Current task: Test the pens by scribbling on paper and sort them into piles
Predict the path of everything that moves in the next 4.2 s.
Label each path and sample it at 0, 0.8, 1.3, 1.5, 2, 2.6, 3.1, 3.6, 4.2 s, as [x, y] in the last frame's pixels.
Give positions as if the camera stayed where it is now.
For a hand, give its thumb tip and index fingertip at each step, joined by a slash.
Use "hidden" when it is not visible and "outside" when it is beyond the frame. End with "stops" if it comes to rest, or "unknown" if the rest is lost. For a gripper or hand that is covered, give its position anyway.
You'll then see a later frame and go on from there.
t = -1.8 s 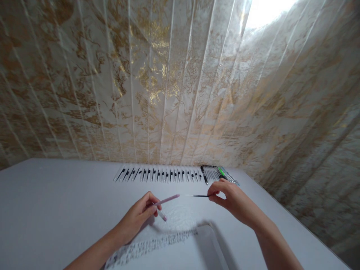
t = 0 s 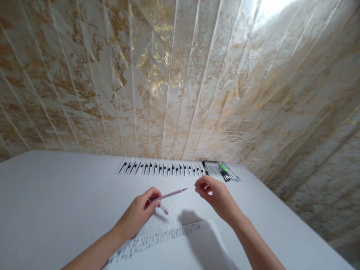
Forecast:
pink pen: [168, 195] [173, 200] [172, 200] [172, 199] [173, 201] [224, 219] [226, 224] stops
left hand: [161, 201]/[161, 203] [162, 205]/[162, 207] [161, 205]/[161, 207] [161, 204]/[162, 206] [158, 199]/[162, 203] [161, 207]/[168, 210] [159, 203]/[163, 207] stops
right hand: [198, 189]/[195, 190] [187, 191]/[190, 202] [187, 192]/[190, 204] [187, 197]/[188, 201] [183, 203]/[184, 208] [207, 217]/[209, 221] [206, 223]/[211, 232] [206, 224]/[211, 232] [206, 226]/[212, 232]

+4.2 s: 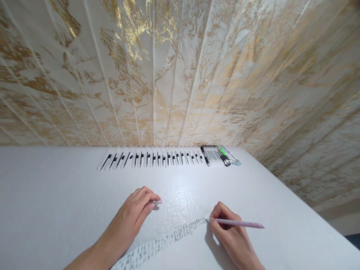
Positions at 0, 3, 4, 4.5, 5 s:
pink pen: [236, 223] [237, 162] stops
scribbled sheet of paper: [180, 250] [176, 234] [151, 236] stops
left hand: [154, 202]/[160, 206] [171, 253]/[176, 235] [110, 171]/[112, 161] [114, 153]/[113, 147] [114, 157]/[114, 150]
right hand: [210, 220]/[218, 226] [227, 174]/[219, 170] [188, 203]/[181, 205] stops

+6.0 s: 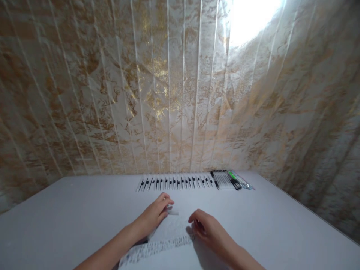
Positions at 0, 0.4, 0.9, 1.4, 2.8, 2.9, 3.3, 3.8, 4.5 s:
clear pen barrel: [170, 211] [164, 204] [158, 196] [159, 201] [163, 198] [163, 199] [163, 201] [165, 203] [166, 205]
black ink refill: hidden [166, 215] [181, 194] [178, 199] hidden hidden hidden hidden hidden
black pen end plug: [139, 234] [144, 241] [144, 241] [144, 241] [172, 196] [172, 195] [170, 198] [171, 200] [172, 203]
left hand: [165, 214]/[175, 210] [161, 206]/[163, 208] [155, 200]/[158, 200] [158, 203]/[160, 204] [159, 201]/[164, 201] [160, 202]/[164, 201] [160, 205]/[165, 204] [161, 206]/[166, 205] [162, 209]/[166, 208]
right hand: [197, 227]/[188, 227] [183, 212]/[178, 213] [201, 195]/[198, 198] [196, 197]/[193, 201] [173, 198]/[172, 198] [173, 198]/[172, 198] [171, 200]/[172, 201] [171, 199]/[172, 204] [171, 199]/[175, 209]

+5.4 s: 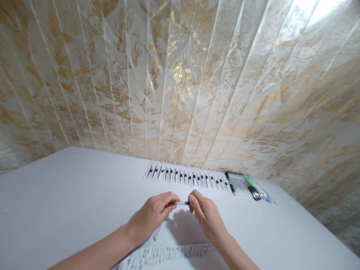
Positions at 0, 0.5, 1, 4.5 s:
clear pen barrel: [179, 203] [179, 203] [178, 201] [262, 251]
black pen end plug: [187, 203] [185, 203] [186, 201] [287, 258]
left hand: [174, 207]/[179, 206] [172, 207]/[178, 206] [173, 205]/[178, 205] [170, 262]/[173, 266]
right hand: [188, 197]/[190, 210] [187, 197]/[191, 210] [186, 198]/[189, 209] [229, 239]/[234, 254]

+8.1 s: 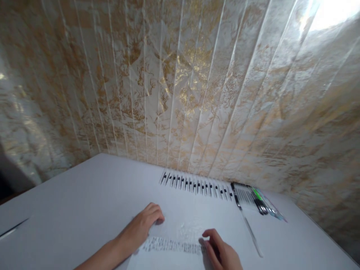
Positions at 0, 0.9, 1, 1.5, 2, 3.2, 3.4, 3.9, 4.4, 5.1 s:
clear pen barrel: hidden [164, 200] [164, 200] [166, 200] [177, 217] [164, 199] [171, 203] [175, 210] [175, 214] [178, 215]
black ink refill: hidden [164, 213] [166, 213] [187, 206] [180, 218] hidden hidden hidden hidden hidden
black pen end plug: hidden hidden hidden [195, 234] [195, 234] [170, 199] [180, 201] [184, 210] [182, 214] [184, 216]
left hand: [150, 221]/[162, 225] [160, 203]/[164, 203] [160, 202]/[164, 203] [161, 201]/[165, 204] [173, 216]/[178, 218] [161, 200]/[165, 200] [166, 204]/[171, 205] [171, 211]/[177, 212] [172, 214]/[178, 215] [173, 215]/[178, 219]

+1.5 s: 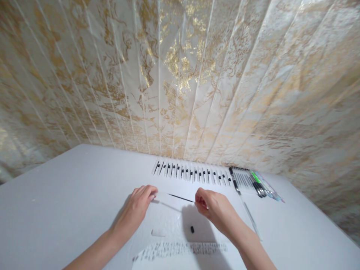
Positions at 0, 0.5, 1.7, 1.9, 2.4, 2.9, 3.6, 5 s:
clear pen barrel: [157, 193] [171, 212] [155, 193] [163, 198] [168, 206] [169, 209] [171, 211] [193, 198]
black ink refill: [182, 198] [174, 213] hidden hidden hidden hidden hidden hidden
black pen end plug: [192, 229] [192, 229] [163, 192] [174, 195] [178, 205] [177, 209] [178, 211] hidden
left hand: [152, 195]/[157, 197] [165, 211]/[171, 214] [152, 195]/[156, 194] [157, 200]/[163, 200] [163, 208]/[170, 208] [164, 210]/[171, 211] [165, 212]/[171, 215] [189, 200]/[195, 202]
right hand: [202, 204]/[198, 205] [184, 208]/[184, 210] [167, 195]/[163, 198] [172, 194]/[171, 198] [177, 208]/[175, 207] [178, 211]/[171, 212] [178, 206]/[181, 221] [199, 194]/[203, 207]

